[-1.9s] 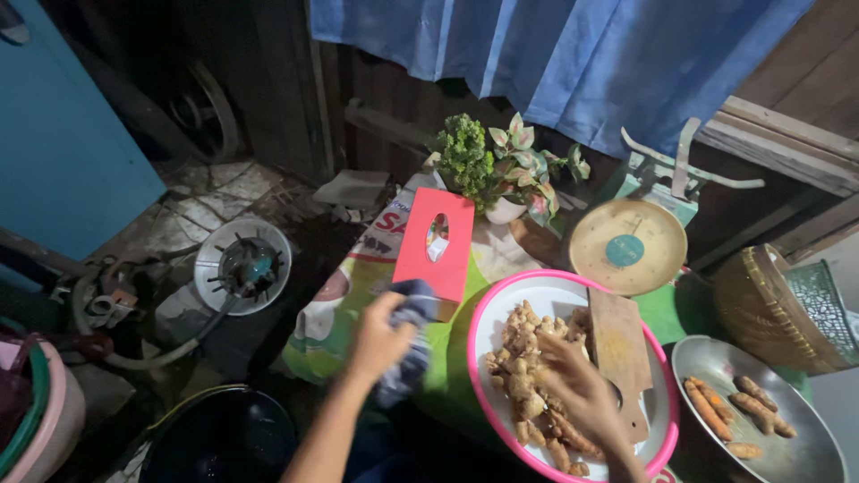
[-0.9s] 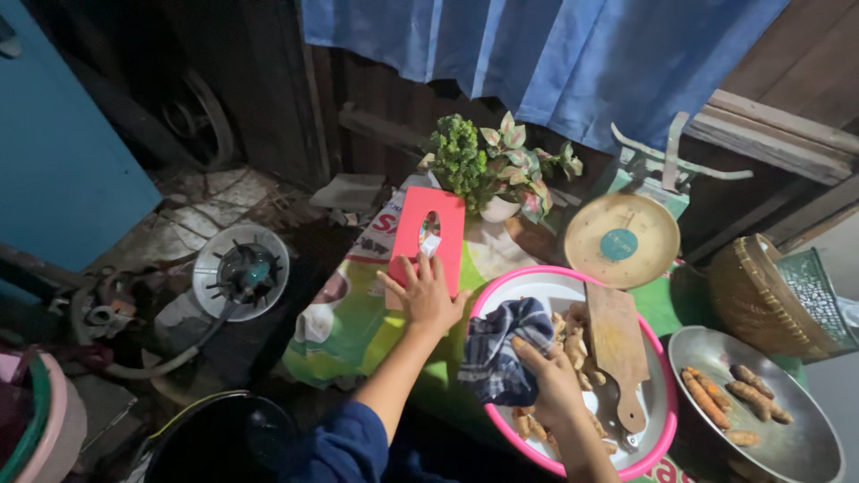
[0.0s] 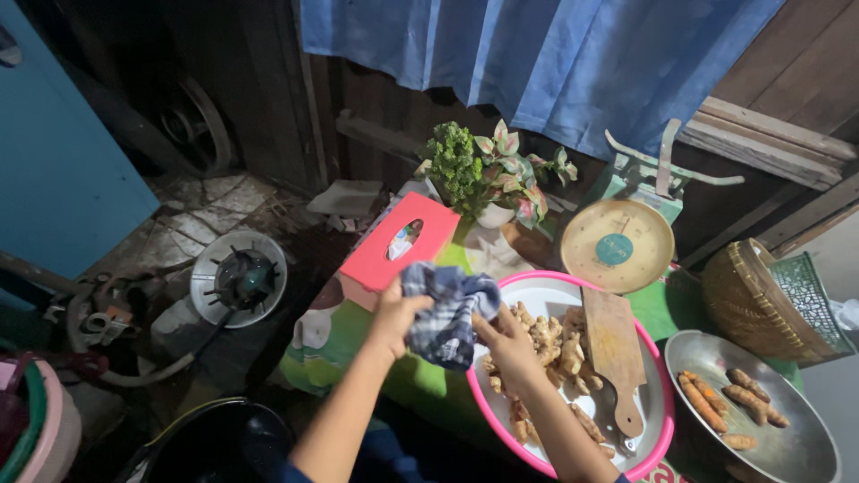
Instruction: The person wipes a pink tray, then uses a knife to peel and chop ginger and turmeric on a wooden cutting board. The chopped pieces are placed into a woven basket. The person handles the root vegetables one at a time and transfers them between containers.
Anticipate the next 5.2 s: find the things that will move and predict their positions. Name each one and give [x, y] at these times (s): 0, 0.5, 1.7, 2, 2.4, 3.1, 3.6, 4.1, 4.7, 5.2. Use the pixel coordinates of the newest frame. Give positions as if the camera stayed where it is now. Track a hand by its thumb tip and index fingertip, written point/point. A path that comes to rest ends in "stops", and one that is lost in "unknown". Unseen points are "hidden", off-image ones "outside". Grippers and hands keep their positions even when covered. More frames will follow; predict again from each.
blue checkered cloth: [447, 313] [387, 248] [378, 257] [383, 253] [380, 246] [512, 354] [448, 324] [380, 252] stops
round pink-rimmed tray: [569, 378] [569, 378] [519, 373] stops
wooden cutting board: [613, 349] [613, 349] [557, 348] [550, 345] [548, 341] [555, 347] [555, 347] [555, 347] [551, 339] [543, 327]
left hand: [431, 300]/[430, 273] [385, 272]/[353, 244] [420, 350]/[417, 313] [419, 303]/[408, 280] [399, 271]/[391, 257] [487, 343]/[473, 322] [440, 313]/[435, 298] [423, 293]/[411, 254] [487, 378]/[476, 333] [485, 377]/[476, 332]
right hand: [473, 315]/[470, 297] [567, 365]/[578, 343] [573, 404]/[583, 382] [560, 397]/[568, 381] [558, 390]/[563, 373] [521, 348]/[518, 336] [476, 379]/[482, 342] [509, 380]/[510, 359] [561, 390]/[569, 368] [550, 383]/[555, 361]

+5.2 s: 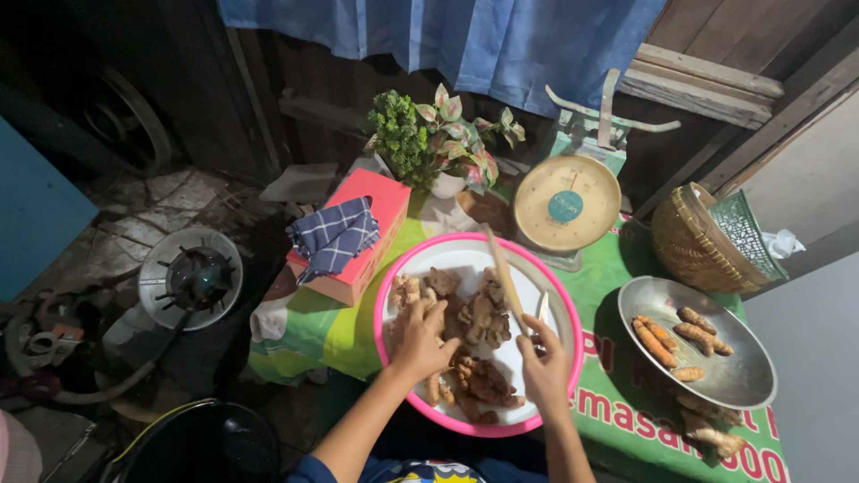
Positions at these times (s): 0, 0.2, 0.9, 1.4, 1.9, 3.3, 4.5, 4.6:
wooden cutting board: [506, 286] [480, 289] [469, 287] [465, 288] [465, 288] [456, 294] stops
steel knife: [541, 315] [541, 315] [541, 315] [541, 315] [541, 315] [540, 344] [494, 318] [495, 318]
left hand: [459, 342]/[445, 300] [458, 345]/[442, 311] [434, 321]/[433, 297] [459, 347]/[443, 306] [447, 355]/[451, 313] [424, 352]/[436, 315] stops
right hand: [521, 339]/[524, 318] [492, 344]/[495, 318] [467, 345]/[467, 325] [461, 354]/[456, 330] [459, 359]/[456, 332] [528, 362]/[537, 338] [460, 365]/[463, 344] [460, 364]/[463, 343]

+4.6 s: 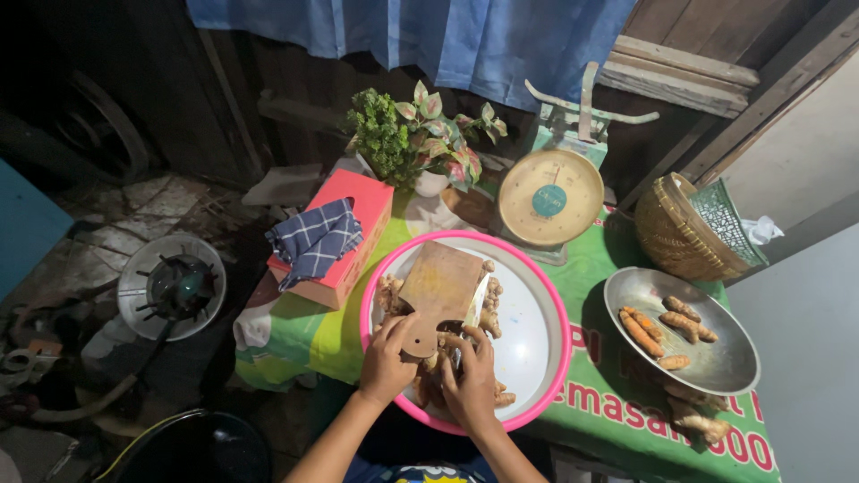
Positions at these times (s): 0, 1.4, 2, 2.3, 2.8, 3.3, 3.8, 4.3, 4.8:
round pink-rimmed tray: [466, 331] [466, 331] [466, 331] [466, 331] [466, 331] [464, 329] [472, 328] [483, 323] [465, 319]
left hand: [414, 348]/[416, 313] [428, 355]/[442, 323] [422, 357]/[437, 320] [426, 356]/[437, 321] [410, 358]/[431, 322] [378, 337]/[348, 312] [388, 348]/[384, 335] [391, 343]/[374, 320] [382, 343]/[378, 330]
right hand: [445, 360]/[447, 339] [447, 361]/[453, 328] [448, 357]/[451, 329] [448, 359]/[453, 330] [461, 358]/[460, 331] [516, 341]/[531, 321] [556, 352]/[566, 343] [569, 346]/[578, 335] [555, 344]/[560, 334]

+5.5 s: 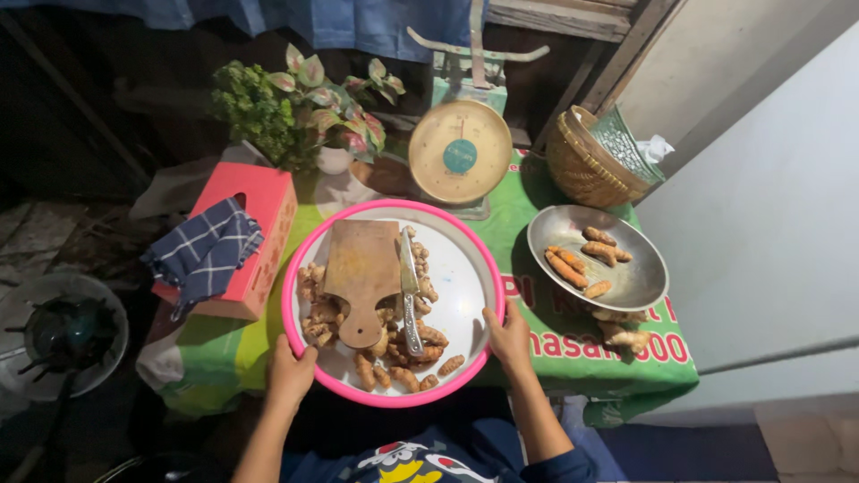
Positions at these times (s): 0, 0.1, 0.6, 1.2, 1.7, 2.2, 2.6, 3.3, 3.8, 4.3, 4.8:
blue checkered cloth: [204, 251] [204, 251] [204, 251] [188, 250] [154, 248] [180, 234] [180, 231] [187, 243] [226, 249] [230, 237] [230, 237]
red tissue box: [231, 237] [231, 237] [231, 237] [216, 240] [186, 232] [209, 229] [208, 225] [210, 238] [249, 239] [255, 209] [255, 209]
round pink-rimmed tray: [393, 303] [393, 305] [405, 304] [409, 303] [343, 291] [301, 289] [302, 285] [426, 310] [420, 312] stops
woven bamboo basket: [595, 161] [595, 161] [595, 161] [595, 161] [595, 161] [595, 161] [595, 161] [595, 161] [595, 161] [598, 154] [572, 153]
green plastic basket: [624, 145] [624, 145] [624, 145] [624, 145] [624, 145] [624, 145] [624, 145] [624, 145] [624, 145] [636, 143] [602, 127]
left hand: [312, 348]/[300, 346] [313, 349]/[298, 349] [275, 313]/[188, 313] [244, 288]/[158, 276] [226, 291]/[115, 281] [255, 269]/[155, 256] [255, 264]/[154, 252] [254, 271]/[164, 262] [283, 284]/[201, 273] [342, 258]/[284, 221] [455, 271]/[444, 247]
right hand: [485, 310]/[495, 297] [487, 310]/[496, 295] [489, 315]/[499, 300] [491, 314]/[500, 296] [427, 305]/[439, 280] [383, 308]/[399, 272] [387, 304]/[398, 273] [519, 313]/[533, 285] [505, 288]/[512, 268] [574, 186]/[593, 161] [587, 177]/[590, 166]

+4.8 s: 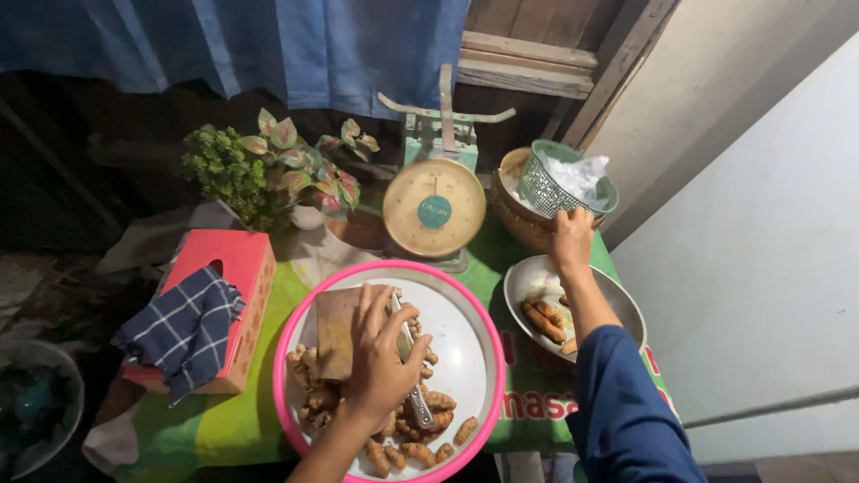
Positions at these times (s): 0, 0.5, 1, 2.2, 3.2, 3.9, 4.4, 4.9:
woven bamboo basket: [540, 201] [471, 266] [422, 289] [434, 278] [432, 283] [295, 245] [242, 274] [224, 289]
green plastic basket: [566, 184] [503, 248] [459, 261] [534, 208] [512, 240] stops
crumpled clear plastic bag: hidden hidden [422, 310] [422, 310] [456, 258] [522, 181] [527, 199] [527, 199]
left hand: [426, 338]/[414, 313] [412, 312]/[404, 298] [392, 336]/[398, 338] [391, 340]/[395, 339] [402, 336]/[404, 331] [275, 327]/[272, 309] [235, 360]/[188, 336] [222, 383]/[177, 346]
right hand: [555, 227]/[557, 217] [517, 338]/[520, 323] [484, 329]/[493, 287] [539, 230]/[547, 225] [500, 255]/[490, 237] [533, 215]/[578, 177] [438, 360]/[438, 323] [435, 357]/[435, 337]

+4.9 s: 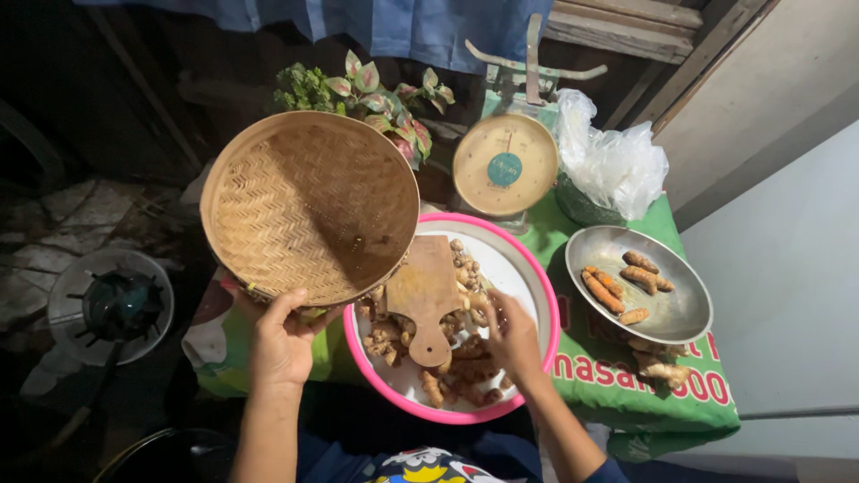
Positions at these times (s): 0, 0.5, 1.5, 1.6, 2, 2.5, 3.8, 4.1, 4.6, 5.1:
wooden cutting board: [423, 287] [458, 267] [493, 268] stops
woven bamboo basket: [309, 209] [308, 215] [321, 228] [323, 230] [356, 235] [378, 252] [340, 251] [330, 252] stops
knobby ginger root: hidden [406, 332] [401, 320] [405, 317] [467, 258] [358, 267] [316, 275] stops
left hand: [301, 293]/[263, 257] [296, 305]/[235, 272] [310, 309]/[238, 271] [314, 311]/[237, 272] [339, 311]/[278, 270] [347, 323]/[305, 284] [322, 324]/[296, 299] [310, 333]/[261, 300] stops
right hand: [487, 309]/[489, 290] [494, 308]/[494, 287] [405, 342]/[396, 309] [414, 339]/[418, 306] [460, 301]/[470, 260] [367, 308]/[350, 256] [377, 293]/[379, 271] [418, 262]/[413, 244] [430, 314]/[450, 266] [427, 308]/[455, 268]

